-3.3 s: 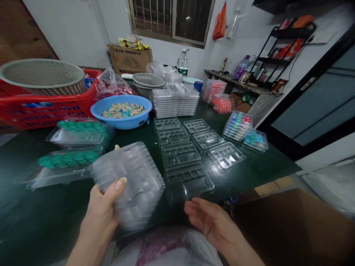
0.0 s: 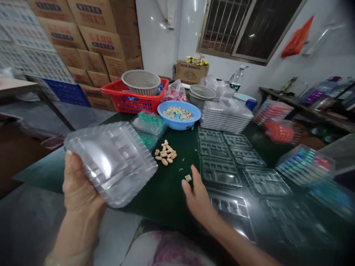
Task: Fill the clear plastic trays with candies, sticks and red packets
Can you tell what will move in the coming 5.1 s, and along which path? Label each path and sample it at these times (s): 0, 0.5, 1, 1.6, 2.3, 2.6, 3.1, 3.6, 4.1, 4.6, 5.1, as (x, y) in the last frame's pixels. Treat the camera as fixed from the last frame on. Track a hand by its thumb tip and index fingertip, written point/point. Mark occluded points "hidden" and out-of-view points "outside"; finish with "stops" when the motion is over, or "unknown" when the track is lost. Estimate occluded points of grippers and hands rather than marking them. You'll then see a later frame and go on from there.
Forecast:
stack of clear plastic trays: (113, 163) (102, 169) (146, 166) (163, 167) (132, 160) (129, 162) (128, 163) (164, 174) (161, 166) (123, 163) (125, 165)
pile of peanut-shaped candies: (165, 154) (160, 149) hidden hidden (155, 150) stops
left hand: (80, 149)/(90, 142) (55, 157)/(70, 153) (115, 149)/(130, 148) (156, 160)/(159, 158) (119, 150)/(122, 148) (114, 152)/(114, 149) (115, 153)/(117, 151) (154, 167)/(160, 165) (164, 171)/(162, 160) (109, 155)/(114, 151) (111, 156)/(115, 154)
right hand: (186, 180)/(192, 164) (159, 151)/(168, 141) (168, 137)/(168, 133) (159, 174)/(162, 179) (199, 141)/(202, 144) (190, 143)/(190, 142) (185, 143)/(182, 144) (152, 182)/(155, 186) (166, 181)/(169, 187) (194, 161)/(196, 165) (185, 167)/(181, 168)

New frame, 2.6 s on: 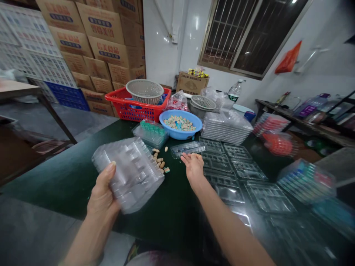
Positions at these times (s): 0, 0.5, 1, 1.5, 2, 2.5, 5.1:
stack of clear plastic trays: (130, 174) (129, 175) (165, 187) (163, 178) (124, 174) (126, 177) (262, 148)
clear plastic tray: hidden hidden hidden hidden (189, 173) (182, 169) (182, 169)
left hand: (118, 165)/(118, 161) (119, 167)/(120, 163) (161, 183)/(164, 180) (171, 188)/(167, 175) (113, 168)/(117, 163) (115, 169)/(118, 166) (158, 101)/(155, 99)
right hand: (192, 154)/(193, 154) (188, 155)/(185, 155) (159, 201)/(162, 205) (172, 199)/(176, 206) (198, 174)/(200, 179) (188, 180)/(183, 182) unknown

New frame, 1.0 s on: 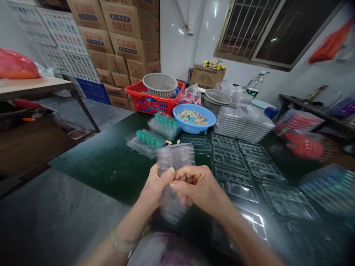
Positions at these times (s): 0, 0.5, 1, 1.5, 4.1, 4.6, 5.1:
stack of clear plastic trays: (176, 176) (173, 168) (139, 161) (141, 163) (283, 150) stops
clear plastic tray: hidden hidden (199, 165) (193, 161) stops
left hand: (173, 169)/(176, 167) (183, 175)/(179, 163) (131, 152)/(135, 149) (133, 153)/(136, 151) (173, 92)/(169, 91) (196, 116)/(194, 117) (192, 123)/(191, 122)
right hand: (172, 185)/(174, 189) (184, 185)/(188, 192) (210, 167)/(211, 171) (199, 172)/(194, 173) unknown

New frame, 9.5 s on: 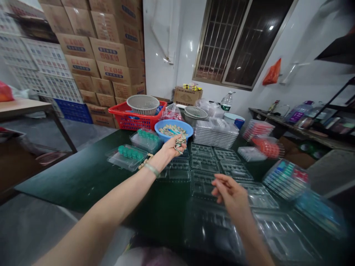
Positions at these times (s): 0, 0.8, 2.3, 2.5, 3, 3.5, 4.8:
handful of green-and-tan wrapped candies: (180, 142) (167, 168) (169, 172) (169, 172) (170, 175) (169, 174) (168, 170)
left hand: (182, 135)/(184, 138) (171, 156)/(172, 159) (174, 159)/(174, 165) (175, 161)/(175, 165) (178, 165)/(176, 170) (177, 163)/(175, 168) (174, 158)/(177, 162)
right hand: (218, 182)/(216, 177) (173, 159)/(174, 163) (180, 162)/(179, 163) (181, 162)/(180, 164) (182, 163)/(182, 164) (183, 164)/(182, 165) (178, 166)/(178, 166)

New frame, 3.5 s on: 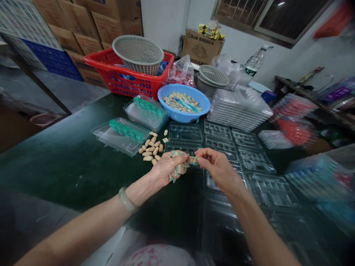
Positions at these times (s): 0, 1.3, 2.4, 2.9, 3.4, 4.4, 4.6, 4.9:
handful of green-and-tan wrapped candies: (178, 167) (177, 164) (178, 171) (181, 193) (185, 203) (182, 199) (182, 188) (183, 182)
green-and-tan wrapped candy: (194, 160) (188, 160) (187, 132) (198, 123) (183, 133) (173, 137) stops
left hand: (189, 154)/(186, 160) (188, 149)/(190, 153) (187, 155)/(189, 159) (197, 183)/(201, 189) (202, 197)/(205, 204) (199, 182)/(204, 193) (192, 163)/(200, 179) (186, 156)/(195, 172)
right hand: (199, 157)/(197, 157) (192, 159)/(190, 157) (188, 129)/(189, 130) (200, 121)/(202, 122) (185, 129)/(186, 131) (182, 135)/(175, 136) (185, 136)/(178, 135) (197, 164)/(191, 159)

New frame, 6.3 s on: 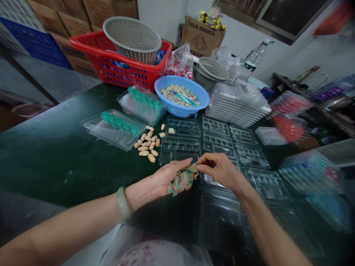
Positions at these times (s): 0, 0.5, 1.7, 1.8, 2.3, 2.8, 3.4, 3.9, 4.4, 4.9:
handful of green-and-tan wrapped candies: (183, 180) (183, 179) (181, 184) (181, 185) (180, 185) (182, 183) (186, 198) stops
green-and-tan wrapped candy: hidden hidden hidden (186, 181) (186, 183) (192, 177) (167, 156) (165, 159) stops
left hand: (191, 159)/(195, 170) (189, 157)/(195, 170) (189, 159)/(192, 172) (189, 159)/(192, 171) (188, 159)/(191, 173) (188, 161)/(193, 175) (196, 176)/(204, 193) (197, 180)/(204, 196) stops
right hand: (198, 166)/(197, 168) (199, 166)/(199, 167) (194, 178)/(193, 179) (192, 177)/(189, 177) (188, 182)/(185, 181) (196, 174)/(195, 172) (167, 156)/(168, 155) (166, 157)/(168, 159) (169, 155)/(168, 158) (164, 156)/(168, 156)

